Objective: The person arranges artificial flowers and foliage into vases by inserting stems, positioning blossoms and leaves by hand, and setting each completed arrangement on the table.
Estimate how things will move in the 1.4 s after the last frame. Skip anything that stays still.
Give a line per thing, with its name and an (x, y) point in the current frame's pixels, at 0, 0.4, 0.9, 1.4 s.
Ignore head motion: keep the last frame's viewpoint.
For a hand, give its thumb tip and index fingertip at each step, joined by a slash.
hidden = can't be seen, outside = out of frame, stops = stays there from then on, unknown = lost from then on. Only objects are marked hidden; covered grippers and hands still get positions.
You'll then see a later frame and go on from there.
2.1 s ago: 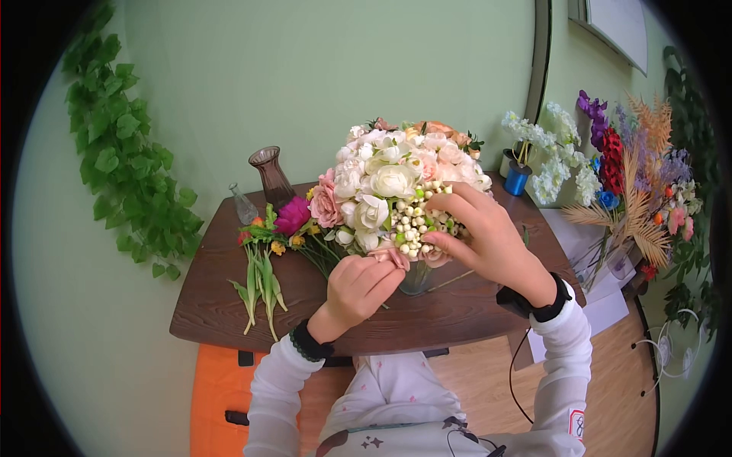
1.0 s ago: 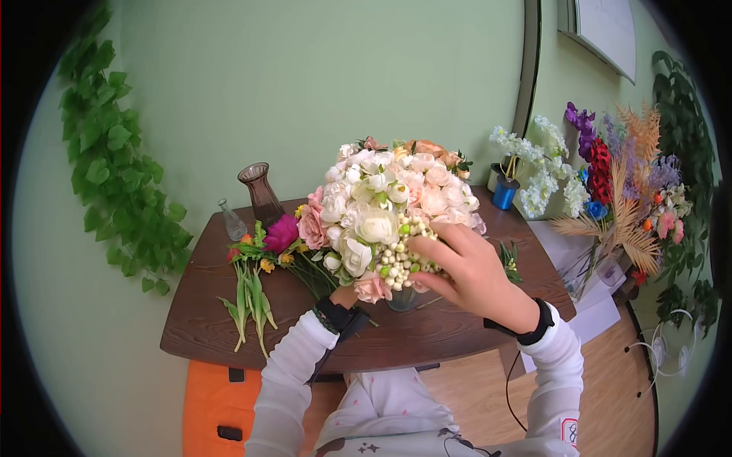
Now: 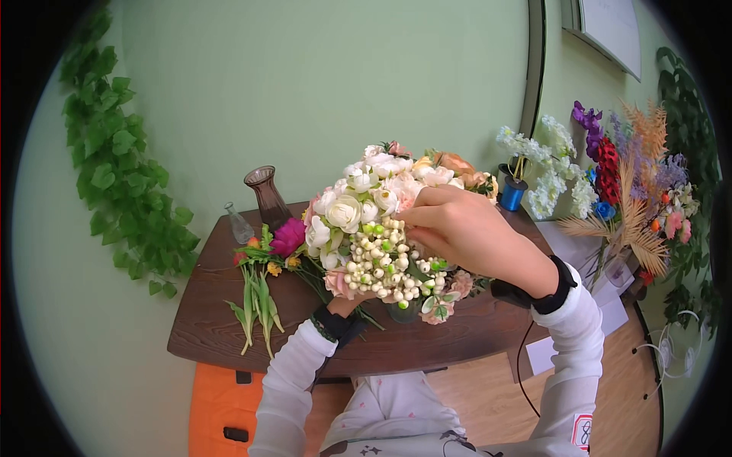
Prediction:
left hand: (403, 288)/(404, 265) (398, 297)/(399, 272) (381, 355)/(380, 322) (402, 294)/(401, 251)
right hand: (416, 235)/(410, 225) (414, 228)/(415, 221) (419, 221)/(423, 220) (426, 219)/(428, 217)

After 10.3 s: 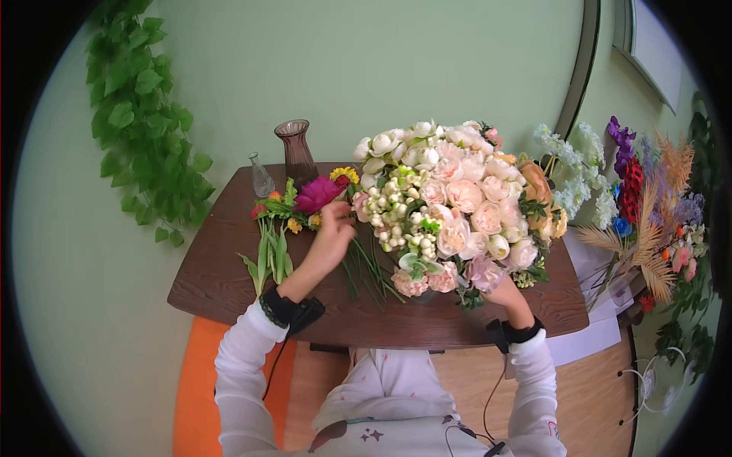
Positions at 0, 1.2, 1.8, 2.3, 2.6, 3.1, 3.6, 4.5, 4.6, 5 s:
pink and white flower bouquet: (455, 208) (444, 203) (448, 207) (448, 207) (443, 207) (443, 212) (438, 207) (451, 206) stops
left hand: (354, 227)/(347, 204) (431, 253)/(414, 206) (421, 245)/(401, 203) (419, 268)/(404, 220) (417, 277)/(414, 235) (430, 259)/(443, 237) (433, 261)/(437, 239) (408, 260)/(413, 230) (420, 273)/(402, 225) (417, 274)/(392, 227)
right hand: (470, 284)/(466, 267) (420, 266)/(431, 232) (412, 287)/(429, 237) (506, 256)/(514, 212) (501, 211)/(490, 175) (376, 175)/(362, 158) (389, 228)/(365, 202) (553, 153)/(505, 118) (581, 260)/(549, 229) (453, 321)/(452, 311)

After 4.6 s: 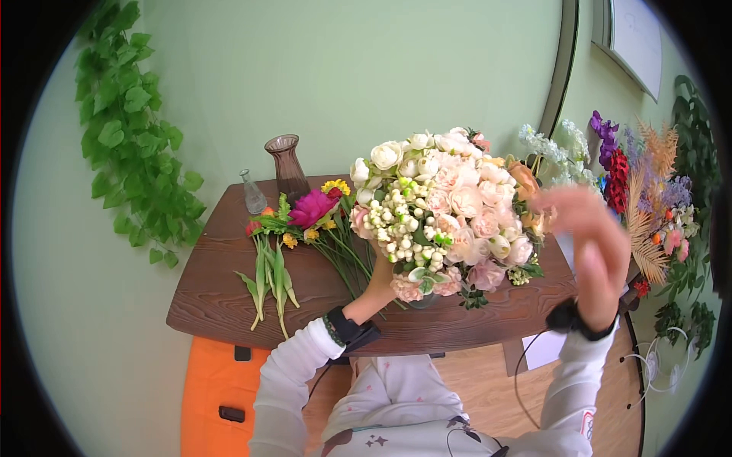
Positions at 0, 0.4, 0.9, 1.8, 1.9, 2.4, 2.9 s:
left hand: (421, 279)/(400, 233) (420, 280)/(392, 236) (437, 290)/(398, 237) (419, 270)/(408, 247) (410, 266)/(408, 245) (417, 269)/(410, 245) (413, 285)/(399, 256)
right hand: (579, 253)/(549, 228) (457, 322)/(455, 313) (434, 285)/(437, 269) (436, 284)/(439, 269) (436, 283)/(437, 269) (434, 283)/(435, 270) (429, 275)/(429, 263)

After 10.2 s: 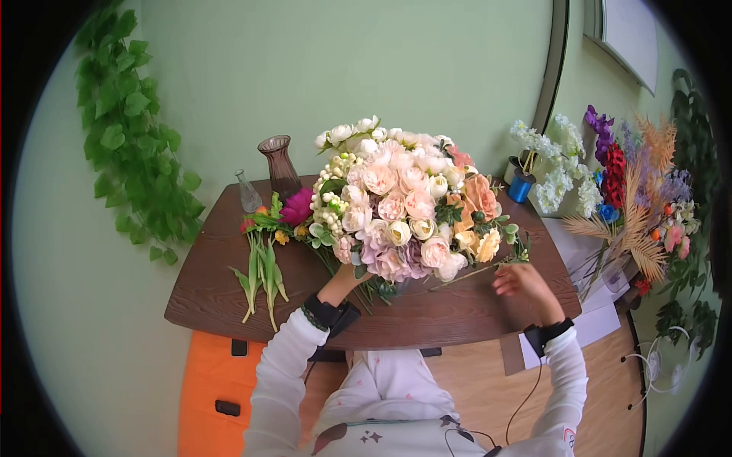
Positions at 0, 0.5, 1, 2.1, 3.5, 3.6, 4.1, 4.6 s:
long-stemmed berry sprig with green leaves: (507, 258) (503, 256) (517, 247) (540, 247) (583, 221) (582, 220) (579, 207) (567, 210)
right hand: (511, 262)/(499, 271) (491, 259)/(482, 260) (506, 248)/(499, 242) (530, 246)/(523, 237) (600, 216)/(589, 197) (600, 215)/(589, 197) (596, 207)/(588, 189) (586, 209)/(578, 193)

